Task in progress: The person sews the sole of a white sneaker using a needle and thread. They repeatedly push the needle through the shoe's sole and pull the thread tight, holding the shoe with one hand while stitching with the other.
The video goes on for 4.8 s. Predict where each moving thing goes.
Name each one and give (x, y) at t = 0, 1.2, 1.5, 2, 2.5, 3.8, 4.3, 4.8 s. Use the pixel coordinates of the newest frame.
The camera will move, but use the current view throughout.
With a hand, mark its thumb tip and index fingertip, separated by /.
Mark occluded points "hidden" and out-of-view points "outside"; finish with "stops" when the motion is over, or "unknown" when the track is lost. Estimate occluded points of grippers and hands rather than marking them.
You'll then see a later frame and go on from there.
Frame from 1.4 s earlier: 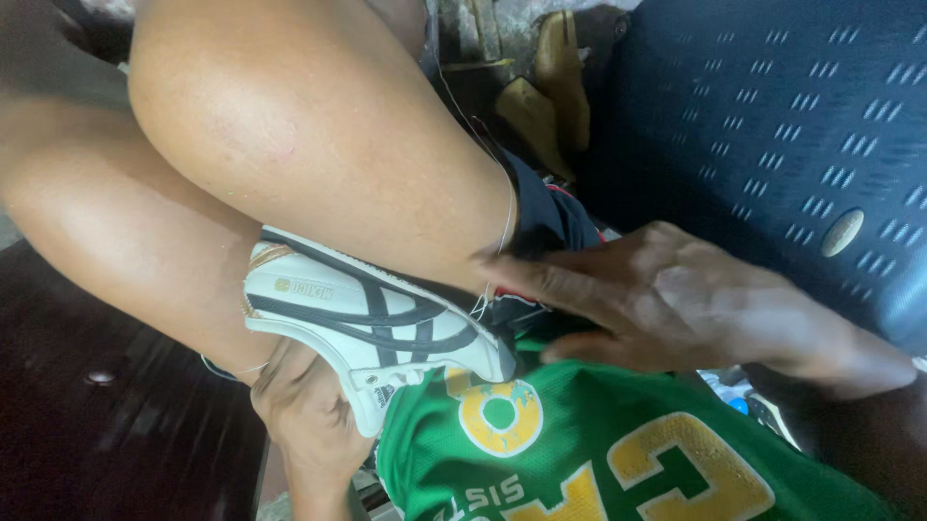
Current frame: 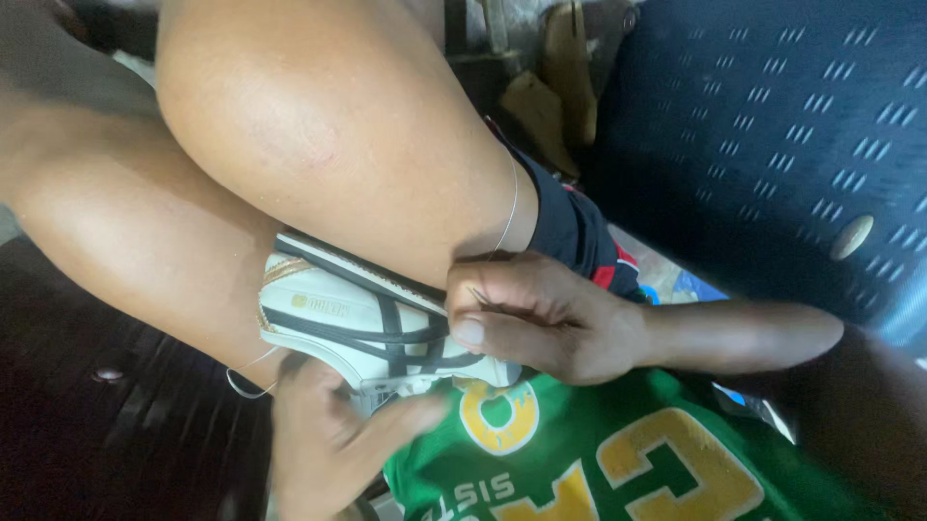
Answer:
white sneaker with dark stripes: (380, 324) (336, 362) (348, 351) (344, 322) (351, 307) (428, 283) stops
stitching awl needle: (478, 297) (452, 375) (453, 362) (460, 341) hidden hidden hidden hidden
white sewing thread: (511, 210) (504, 234) (504, 234) (504, 234) (504, 234) (530, 232) (532, 235) (348, 386)
left hand: (430, 374)/(418, 346) (373, 435)/(333, 337) (382, 425)/(346, 338) (432, 375)/(409, 343) (445, 347)/(418, 333) (397, 346)/(391, 332) (392, 347)/(388, 327) (294, 355)/(324, 361)
right hand: (470, 328)/(482, 346) (515, 412)/(443, 403) (523, 402)/(444, 383) (509, 367)/(460, 327) (509, 361)/(456, 312) (555, 282)/(527, 281) (561, 287)/(528, 290) (558, 299)/(525, 300)

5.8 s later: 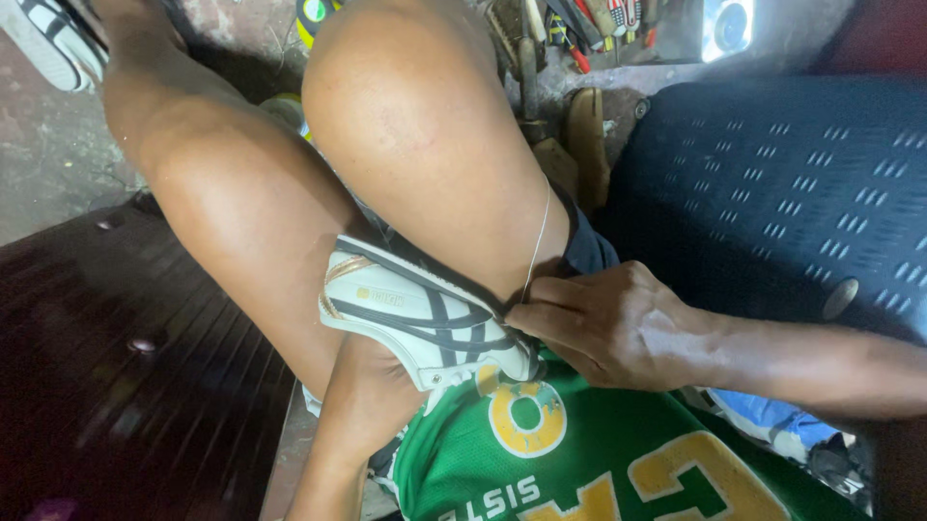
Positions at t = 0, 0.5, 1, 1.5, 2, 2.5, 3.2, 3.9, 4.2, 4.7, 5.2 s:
white sneaker with dark stripes: (423, 318) (427, 320) (436, 310) (454, 305) (453, 299) (450, 289) (463, 295) (453, 287) (453, 286) (459, 293) (464, 306)
stitching awl needle: hidden hidden hidden (589, 286) (567, 297) (580, 287) (597, 273) (558, 288) (557, 286) (555, 313) (561, 309)
white sewing thread: (537, 246) (543, 228) (524, 305) (548, 307) (576, 340) (552, 315) (563, 293) (560, 291) (556, 292) (562, 317) (557, 335)
left hand: (459, 352)/(455, 330) (456, 349)/(447, 318) (452, 354)/(458, 334) (450, 357)/(433, 341) (550, 354)/(554, 332) (538, 346)/(536, 331) (567, 307)/(543, 289) (532, 309)/(529, 295) (526, 308)/(524, 291) (536, 336)/(541, 318) (486, 366)/(498, 368)
right hand: (557, 339)/(517, 310) (554, 338)/(535, 316) (546, 307)/(591, 280) (580, 328)/(632, 296) (594, 396)/(617, 338) (567, 342)/(561, 324) (565, 296)/(568, 286) (563, 288)/(563, 268) (553, 305)/(541, 284) (557, 339)/(545, 301) (567, 345)/(570, 341)

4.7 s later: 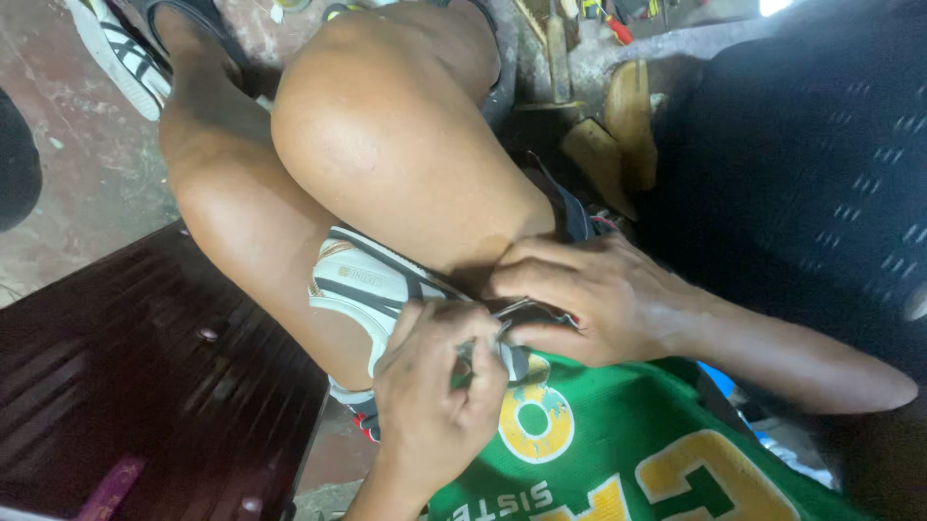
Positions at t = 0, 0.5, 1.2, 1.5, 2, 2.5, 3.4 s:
white sneaker with dark stripes: (398, 297) (395, 311) (339, 284) (359, 279) (362, 280) (367, 276) (390, 295)
stitching awl needle: (510, 308) (520, 302) (534, 294) (529, 306) (511, 303) (515, 300) (536, 320)
white sewing thread: (504, 316) (491, 336) (479, 268) (479, 301) (465, 309) (475, 324) (494, 335)
left hand: (488, 334)/(483, 317) (424, 368)/(427, 373) (472, 316)/(450, 293) (475, 324)/(461, 310) (459, 338)/(442, 323) (455, 337)/(443, 323) (452, 373)/(438, 337)
right hand: (512, 334)/(499, 296) (523, 341)/(529, 336) (515, 317)/(522, 307) (506, 321)/(484, 295) (491, 323)/(480, 310) (508, 319)/(499, 321) (536, 348)/(525, 328)

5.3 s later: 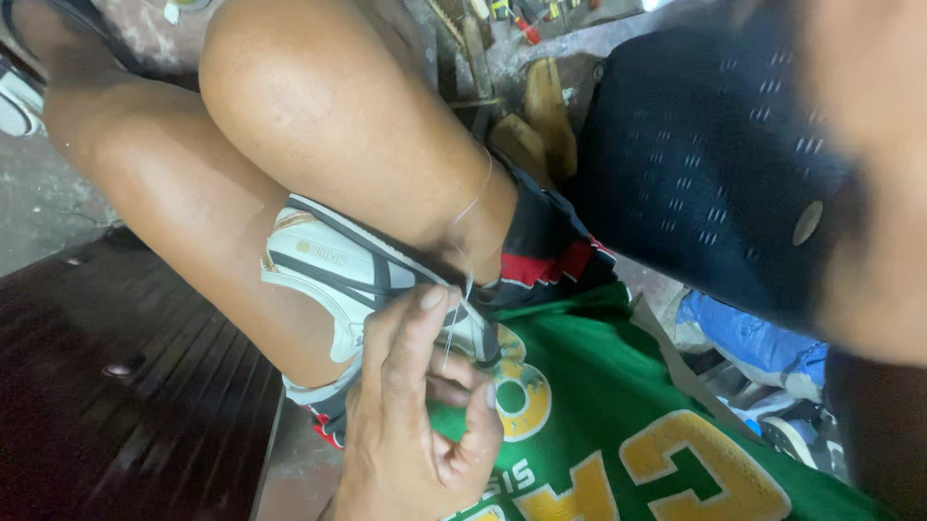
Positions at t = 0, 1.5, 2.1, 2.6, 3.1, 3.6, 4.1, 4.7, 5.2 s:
white sneaker with dark stripes: (362, 282) (345, 360) (383, 324) (381, 337) (401, 304) (385, 326) (388, 325) (390, 346) (373, 306)
stitching awl needle: hidden (476, 315) (508, 303) (520, 298) (534, 292) hidden hidden (491, 246) (465, 261)
white sewing thread: (463, 282) (499, 238) (516, 222) (508, 216) (539, 213) (507, 203) (519, 196) (511, 153) (497, 162)
left hand: (489, 379)/(430, 283) (313, 404)/(303, 423) (409, 365)/(386, 340) (373, 387)/(360, 396) (403, 337)/(397, 330) (416, 362)/(405, 340) (407, 363)/(395, 347) (421, 381)/(416, 354) (422, 352)/(413, 318)
right hand: (629, 105)/(618, 32) (452, 372)/(418, 329) (485, 363)/(453, 311) (496, 347)/(463, 303) (506, 341)/(479, 290) (512, 328)/(463, 253) (518, 317)/(513, 286) (473, 278)/(514, 295) (465, 272)/(472, 310)

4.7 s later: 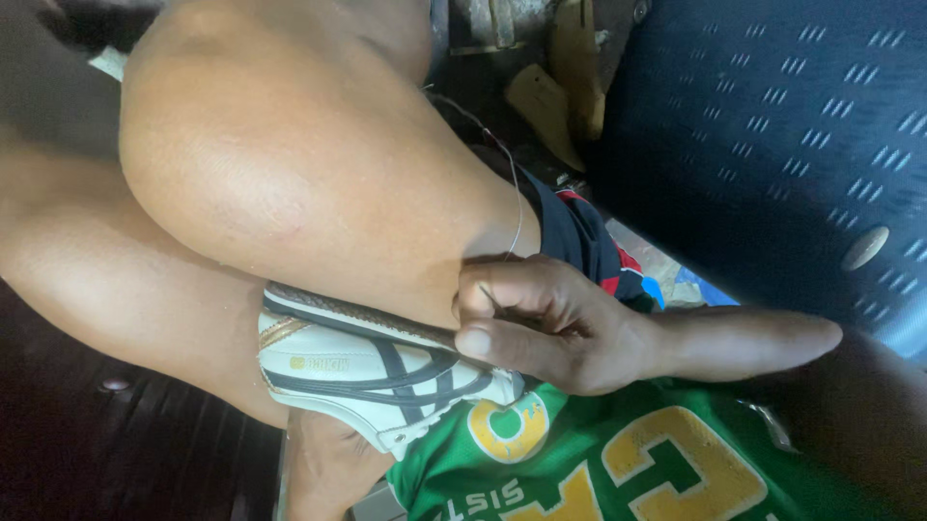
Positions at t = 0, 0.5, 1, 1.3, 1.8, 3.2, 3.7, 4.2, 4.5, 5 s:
white sneaker with dark stripes: (380, 369) (359, 330) (329, 375) (325, 372) (334, 359) (343, 315) (369, 318) (390, 304) (389, 305) (374, 334)
stitching awl needle: (490, 297) (460, 318) (441, 360) (431, 381) (435, 366) hidden hidden hidden hidden hidden
white sewing thread: (517, 217) (501, 237) (466, 332) (498, 263) (498, 263) (498, 263) (249, 438) (509, 235) (280, 464) (512, 245)
left hand: (414, 408)/(407, 378) (414, 382)/(403, 340) (352, 450)/(299, 359) (352, 445)/(301, 359) (369, 426)/(320, 354) (424, 352)/(392, 330) (230, 391)/(243, 393) (371, 369)/(361, 360) (205, 395)/(251, 398) (392, 371)/(397, 379)
right hand: (470, 340)/(515, 349) (461, 340)/(469, 369) (541, 312)/(503, 289) (486, 426)/(433, 413) (487, 406)/(430, 386) (453, 358)/(444, 327) (478, 325)/(465, 323) (513, 314)/(482, 316) (512, 317)/(473, 322) (510, 336)/(476, 327)

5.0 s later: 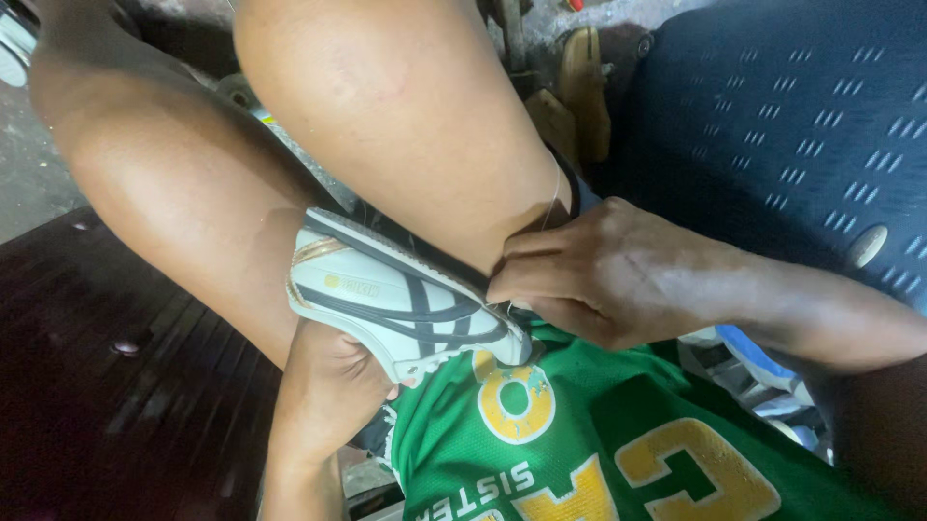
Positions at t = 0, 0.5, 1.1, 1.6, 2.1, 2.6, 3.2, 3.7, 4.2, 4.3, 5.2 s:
white sneaker with dark stripes: (403, 301) (387, 304) (399, 303) (404, 284) (395, 273) (371, 290) (371, 290) (371, 290) (371, 290) (371, 290) (382, 308)
stitching awl needle: hidden hidden hidden hidden hidden (521, 310) hidden hidden (568, 271) (560, 276) (520, 306)
white sewing thread: (552, 203) (536, 204) (546, 194) (517, 244) (513, 298) (491, 332) (492, 260) (491, 239) (505, 254) (508, 271) (507, 301)
left hand: (416, 339)/(421, 345) (412, 336)/(404, 319) (356, 331)/(379, 321) (390, 316)/(335, 327) (466, 309)/(459, 299) (366, 339)/(350, 288) (524, 367)/(435, 260) (516, 352)/(412, 240) (306, 324)/(311, 311) (327, 328)/(323, 305) (366, 353)/(346, 373)
right hand: (538, 303)/(506, 293) (521, 319)/(480, 302) (501, 314)/(547, 271) (557, 241)/(626, 211) (544, 364)/(507, 299) (521, 332)/(512, 334) (516, 194)/(522, 183) (589, 190)/(564, 123) (596, 233)/(528, 216) (553, 300)/(505, 239) (481, 371)/(457, 285)

